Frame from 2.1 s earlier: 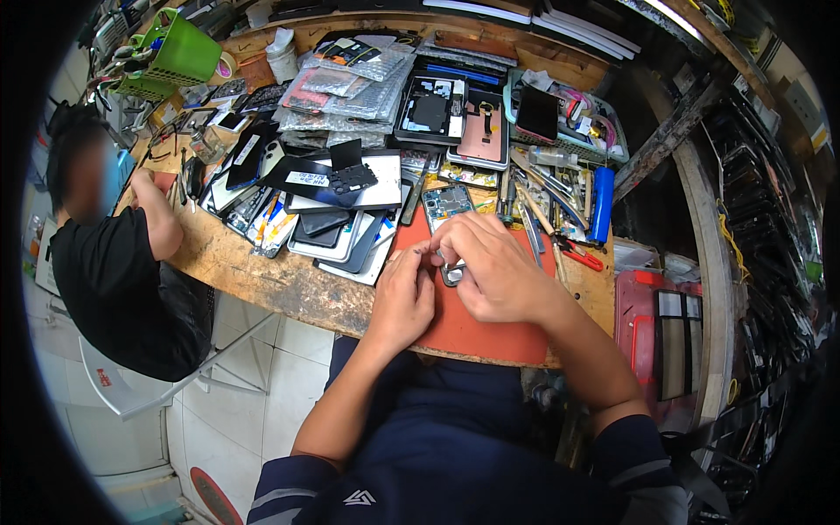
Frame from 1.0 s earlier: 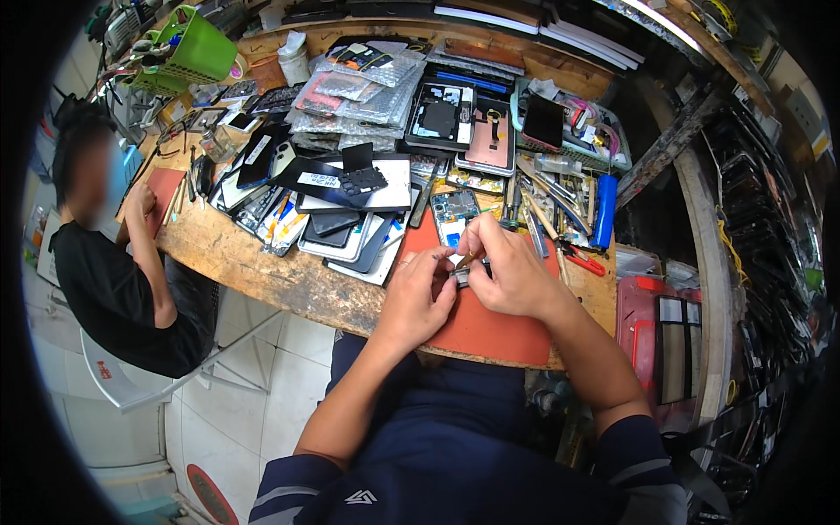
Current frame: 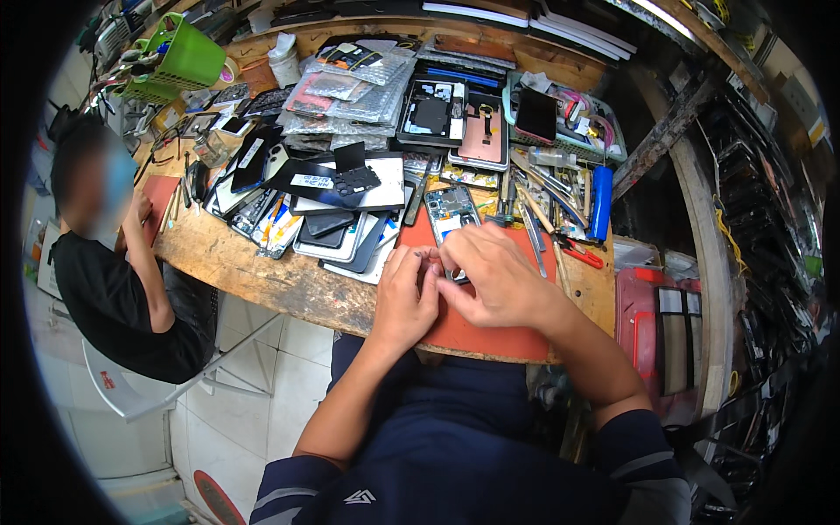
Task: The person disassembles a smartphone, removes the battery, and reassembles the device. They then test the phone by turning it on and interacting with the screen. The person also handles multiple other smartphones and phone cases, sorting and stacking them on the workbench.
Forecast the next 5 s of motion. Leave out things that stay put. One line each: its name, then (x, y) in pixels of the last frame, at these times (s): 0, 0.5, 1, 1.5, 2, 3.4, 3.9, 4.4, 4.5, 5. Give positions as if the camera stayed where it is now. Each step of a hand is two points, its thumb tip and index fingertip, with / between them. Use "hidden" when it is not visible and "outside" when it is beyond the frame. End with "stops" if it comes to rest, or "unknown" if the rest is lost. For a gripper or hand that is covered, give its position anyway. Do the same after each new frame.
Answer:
left hand: (432, 266)/(432, 257) (436, 261)/(425, 271) (434, 266)/(427, 265) (439, 273)/(432, 269) (441, 278)/(438, 269) (428, 268)/(424, 260) (433, 268)/(430, 262) (380, 193)/(377, 178) (378, 191)/(379, 170) (464, 272)/(464, 265)
right hand: (458, 275)/(453, 259) (464, 271)/(464, 256) (462, 271)/(462, 255) (463, 271)/(464, 256) (458, 264)/(464, 247) (490, 235)/(494, 226) (490, 245)/(493, 233) (492, 239)/(492, 228) (483, 253)/(488, 239) (483, 244)/(496, 232)

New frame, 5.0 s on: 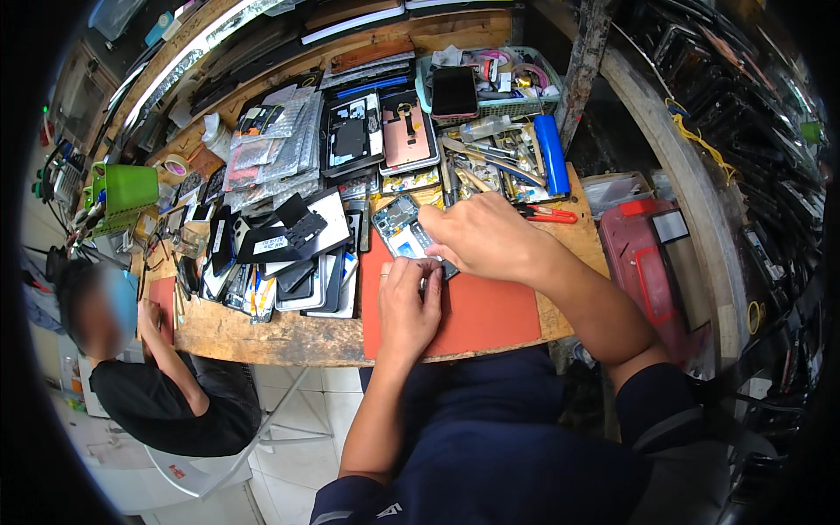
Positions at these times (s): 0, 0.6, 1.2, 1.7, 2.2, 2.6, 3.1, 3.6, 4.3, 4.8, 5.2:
small black phone speaker cover: (441, 272) (441, 272) (441, 272) (441, 272) (441, 272) (441, 266) (376, 245) (304, 222) (310, 225) stops
left hand: (436, 275)/(433, 268) (435, 275)/(433, 271) (434, 276)/(431, 271) (434, 277)/(431, 272) (433, 277)/(431, 271) (434, 273)/(430, 268) (443, 261)/(436, 258) (313, 219)/(305, 221) (333, 250)/(327, 241) (412, 301)/(404, 279) (410, 298)/(404, 277)
right hand: (438, 244)/(445, 229) (436, 276)/(430, 264) (448, 261)/(436, 240) (453, 253)/(452, 241) (459, 262)/(454, 251) (465, 259)/(453, 247) (460, 189)/(438, 177) (448, 283)/(441, 264) (440, 212)/(449, 197) (448, 220)/(449, 211) (418, 242)/(428, 244)

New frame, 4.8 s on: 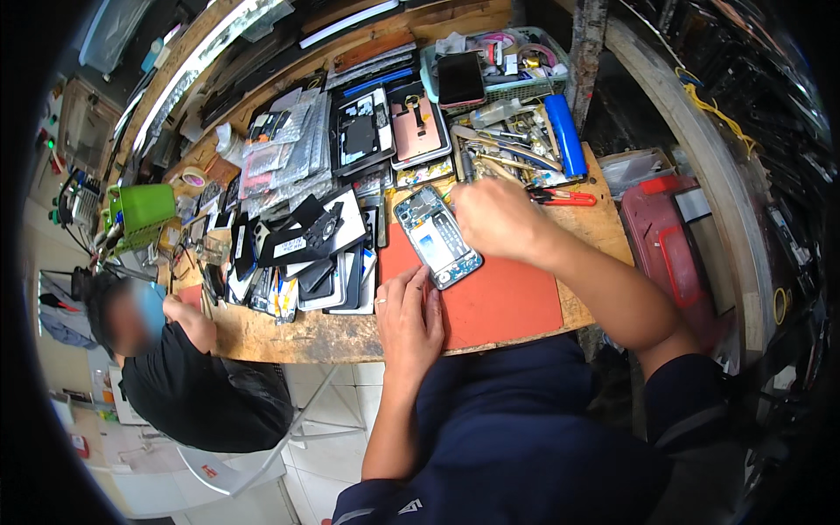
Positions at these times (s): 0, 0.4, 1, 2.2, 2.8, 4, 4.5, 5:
opened smartphone with exposed battery: (437, 236) (429, 234) (392, 222) (397, 223) (412, 227) (416, 225) (419, 223) (419, 237)
left hand: (433, 293)/(424, 272) (432, 290)/(424, 270) (407, 292)/(407, 276) (406, 298)/(407, 281) (418, 298)/(419, 275) (430, 290)/(429, 271) (431, 291)/(409, 258) (468, 292)/(438, 258)
right hand: (465, 209)/(466, 200) (436, 233)/(447, 235) (416, 234)/(416, 236) (419, 235)/(424, 238) (433, 198)/(448, 220) (433, 201)/(451, 218) (415, 224)/(433, 166) (425, 227)/(398, 213)

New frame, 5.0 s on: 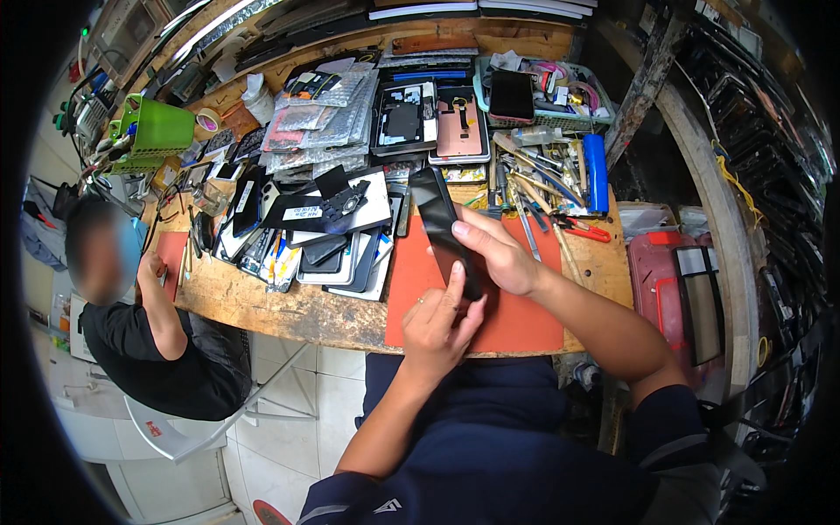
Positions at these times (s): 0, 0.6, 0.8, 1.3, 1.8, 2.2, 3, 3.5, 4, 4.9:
opened smartphone with exposed battery: (446, 234) (478, 197) (476, 197) (476, 196) (469, 205) (468, 205) (463, 209) (439, 221) (443, 222) (473, 283)
left hand: (478, 298)/(463, 258) (490, 308)/(501, 286) (473, 274)/(470, 235) (478, 308)/(483, 264) (461, 287)/(465, 240) (474, 299)/(486, 260) (434, 304)/(425, 270) (430, 311)/(430, 300) (431, 310)/(431, 301) (440, 345)/(445, 330)
right hand: (457, 225)/(427, 205) (525, 177)/(458, 182) (520, 180)/(458, 182) (519, 178)/(455, 185) (508, 186)/(446, 192) (510, 188)/(450, 195) (494, 193)/(445, 205) (456, 234)/(434, 205) (448, 247)/(438, 202) (465, 294)/(464, 236)

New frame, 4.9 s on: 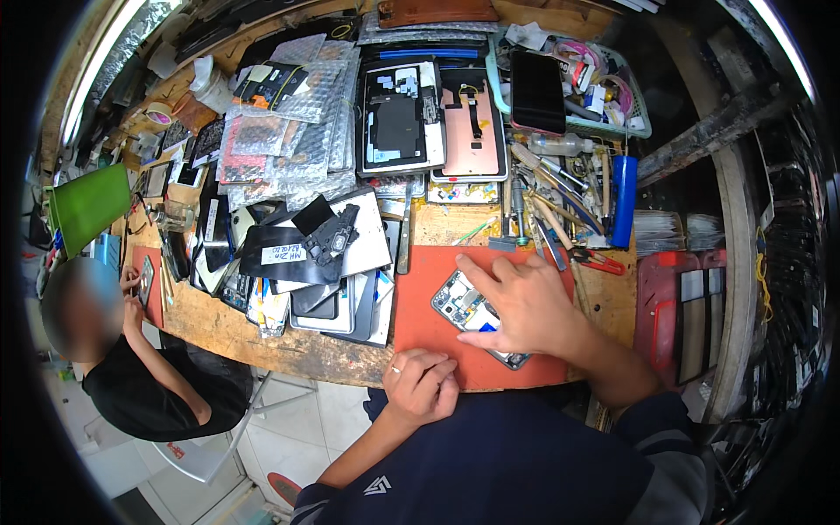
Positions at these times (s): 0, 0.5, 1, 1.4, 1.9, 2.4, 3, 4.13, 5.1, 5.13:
opened smartphone with exposed battery: (480, 319) (506, 336) stops
gold box stacked on a white-edged tablet: hidden hidden hidden outside outside outside (415, 5) (546, 220) (537, 220) (537, 222)
left hand: (445, 372)/(451, 362) (403, 302)/(413, 294) outside outside outside outside outside (511, 241)/(501, 224) (503, 265)/(479, 227) (502, 267)/(478, 228)
right hand: (471, 326)/(469, 264) (472, 283)/(480, 268) (500, 251)/(499, 250) (499, 254)/(503, 252) (519, 225)/(522, 227) (564, 88)/(578, 46) (570, 42)/(579, 6) (577, 263)/(591, 193) (545, 271)/(570, 193) (547, 271)/(571, 191)

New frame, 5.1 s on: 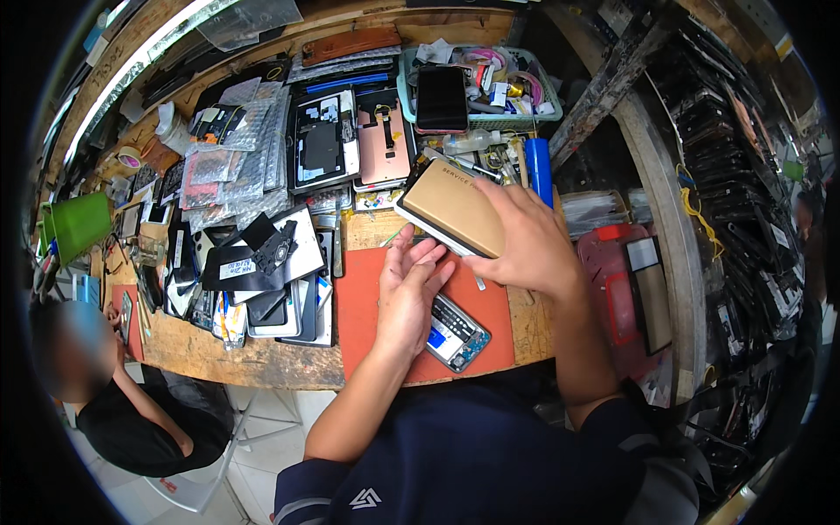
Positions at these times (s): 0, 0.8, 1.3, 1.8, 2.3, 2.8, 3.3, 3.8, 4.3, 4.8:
gold box stacked on a white-edged tablet: (457, 210) (547, 163) (561, 180) (559, 177) (554, 180) (550, 180) (551, 181) (552, 180) (549, 178) (557, 168)
teal-backed phone screen: hidden (481, 218) (487, 221) (482, 178) (481, 215) (474, 220) (478, 222) (480, 222) (477, 224) (429, 164)
orange-backed phone screen: hidden (525, 236) (525, 236) (525, 236) (525, 236) (525, 236) (525, 236) (522, 243) (534, 249) (493, 176)
left hand: (431, 257)/(409, 228) (437, 239)/(472, 192) (442, 239)/(489, 214) (454, 193)/(468, 178) (444, 233)/(477, 198) (441, 236)/(479, 187) (436, 235)/(480, 194) (444, 230)/(487, 197) (436, 245)/(490, 202) (428, 168)/(441, 175)
right hand: (475, 255)/(485, 177) (550, 222)/(581, 140) (559, 237)/(595, 160) (555, 236)/(592, 158) (553, 238)/(586, 160) (550, 238)/(582, 159) (551, 238)/(583, 158) (552, 236)/(585, 158) (548, 235)/(583, 156) (553, 230)/(592, 151)

